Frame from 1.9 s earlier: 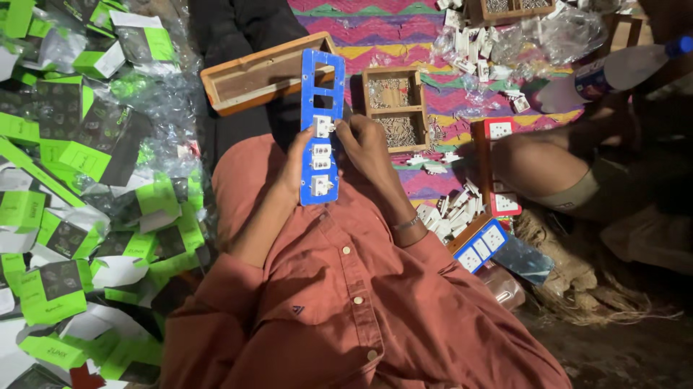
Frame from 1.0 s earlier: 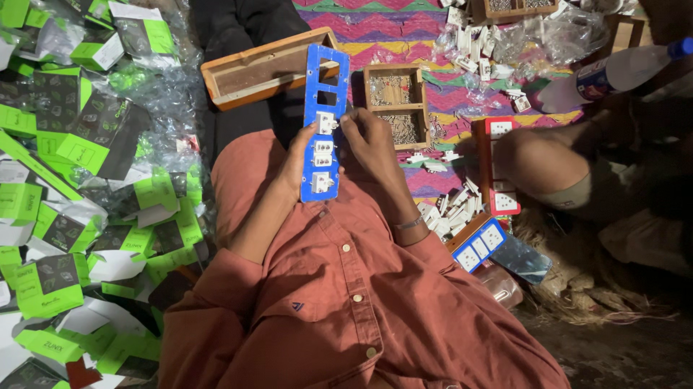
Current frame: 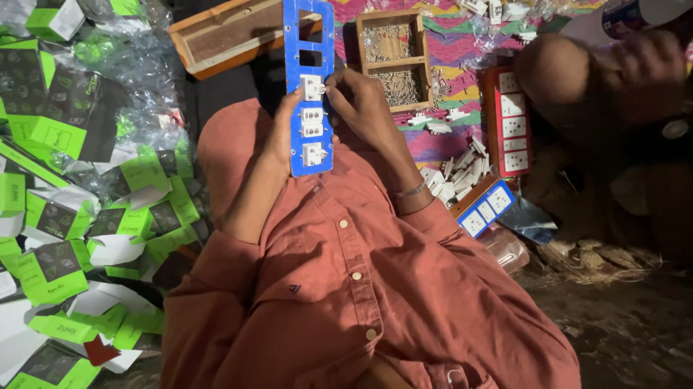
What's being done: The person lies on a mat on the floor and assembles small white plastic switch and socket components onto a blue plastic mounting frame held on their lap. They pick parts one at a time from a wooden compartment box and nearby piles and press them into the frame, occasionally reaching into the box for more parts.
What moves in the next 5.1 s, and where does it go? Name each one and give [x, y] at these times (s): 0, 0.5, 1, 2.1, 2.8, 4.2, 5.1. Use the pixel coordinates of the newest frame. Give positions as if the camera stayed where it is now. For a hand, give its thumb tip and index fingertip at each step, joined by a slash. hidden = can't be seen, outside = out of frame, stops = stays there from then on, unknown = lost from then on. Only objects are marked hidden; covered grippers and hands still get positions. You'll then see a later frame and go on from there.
blue mounting frame with white sockets and two empty slots: [311, 86] [306, 83] [299, 82] [289, 85] [285, 84] [287, 82] [291, 81]
left hand: [294, 89]/[325, 96] [288, 85]/[323, 101] [282, 84]/[316, 96] [269, 84]/[305, 98] [268, 84]/[306, 91] stops
right hand: [329, 90]/[331, 91] [389, 64]/[389, 58] [350, 34]/[349, 28] [349, 16]/[353, 15] [308, 84]/[307, 78] [314, 114]/[309, 85] [332, 101]/[315, 91]

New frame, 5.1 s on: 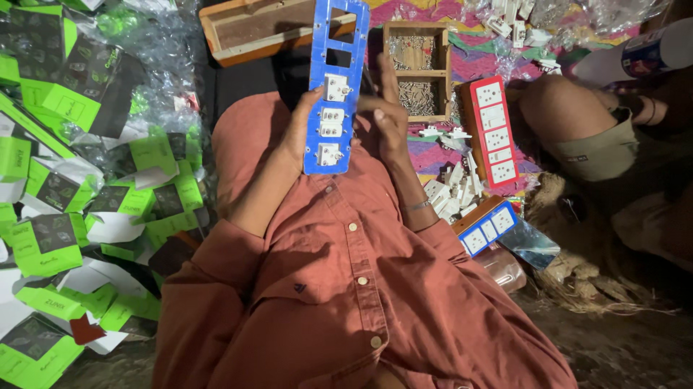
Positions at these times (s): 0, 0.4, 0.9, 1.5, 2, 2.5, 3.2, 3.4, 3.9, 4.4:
blue mounting frame with white sockets and two empty slots: [336, 88] [336, 91] [323, 92] [306, 81] [321, 92] [321, 114] [317, 118] [317, 119] [320, 117] [325, 118]
left hand: [316, 85]/[349, 96] [317, 90]/[352, 101] [306, 92]/[341, 98] [289, 87]/[328, 91] [333, 123]/[304, 66] [330, 136]/[316, 85] [325, 137]/[314, 101] [322, 139]/[316, 103] [333, 146]/[334, 122] [336, 145]/[339, 129]
right hand: [375, 111]/[357, 99] [377, 111]/[354, 96] [386, 120]/[355, 89] [367, 115]/[346, 90] [398, 105]/[405, 93] [405, 87]/[407, 81] [346, 137]/[344, 131] [338, 137]/[337, 133] [355, 126]/[361, 127] [404, 79]/[410, 74]

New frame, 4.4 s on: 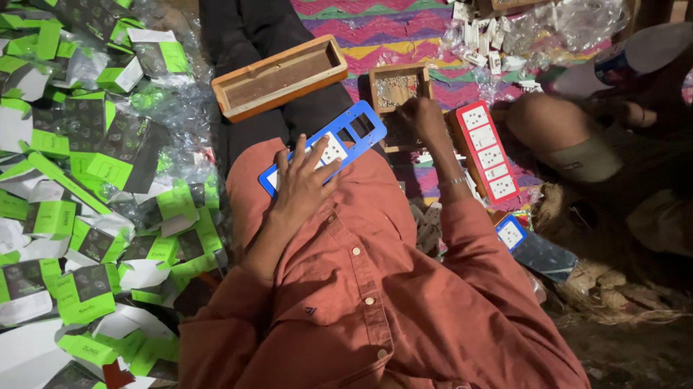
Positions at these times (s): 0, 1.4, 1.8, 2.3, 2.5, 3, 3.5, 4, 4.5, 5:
blue mounting frame with white sockets and two empty slots: [324, 151] [315, 120] stops
left hand: [336, 174]/[338, 160] [300, 133]/[315, 119] [299, 133]/[311, 120] [302, 132]/[313, 118] [305, 130]/[314, 119] [298, 131]/[302, 120] stops
right hand: [395, 110]/[400, 105] [374, 91]/[377, 82] [383, 81]/[387, 72] [387, 74]/[394, 74] [386, 68]/[387, 69] [332, 115]/[331, 107] [323, 123]/[325, 118] [325, 127]/[328, 121] [323, 122]/[326, 116] [314, 112]/[319, 109]

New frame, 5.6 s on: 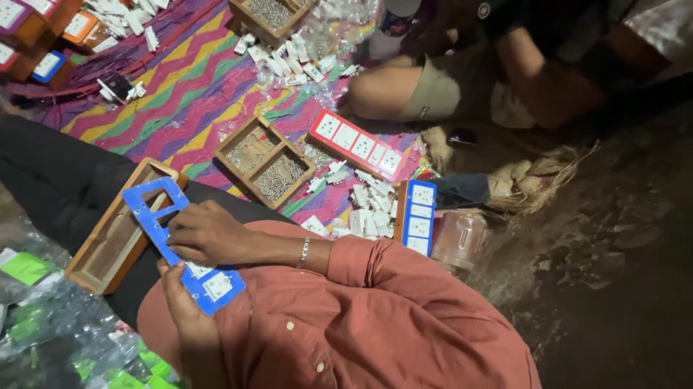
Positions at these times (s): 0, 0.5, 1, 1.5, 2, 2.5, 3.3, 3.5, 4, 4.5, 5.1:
right hand: [175, 253]/[174, 245] [177, 250]/[174, 244] [176, 249]/[174, 243] [176, 253]/[170, 245] [173, 252]/[169, 244] [175, 253]/[167, 246] [160, 251]/[163, 242] [154, 250]/[160, 241] [169, 248]/[166, 239] [173, 238]/[173, 235] [170, 249]/[168, 242]

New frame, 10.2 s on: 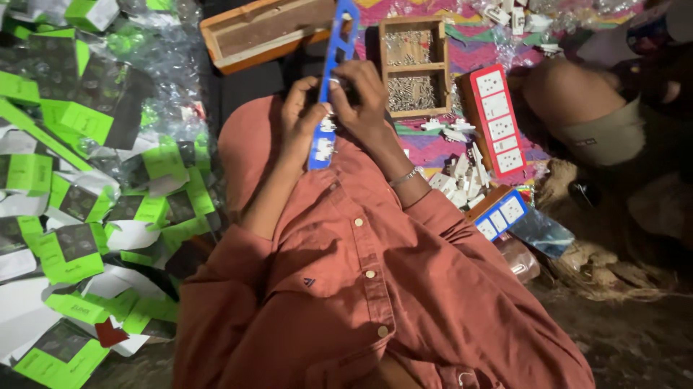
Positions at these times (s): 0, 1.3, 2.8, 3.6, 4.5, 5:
blue mounting frame with white sockets and two empty slots: [332, 85] [331, 82] [321, 103] [326, 120] [343, 132] [343, 129]
left hand: [326, 107]/[321, 83] [319, 101]/[318, 79] [328, 130]/[323, 69] [336, 149]/[330, 86] [351, 150]/[352, 104] [352, 145]/[353, 101]
right hand: [335, 80]/[339, 72] [345, 95]/[329, 76] [399, 96]/[409, 86] [408, 70]/[417, 50] [438, 165]/[442, 154] [451, 154]/[463, 146]

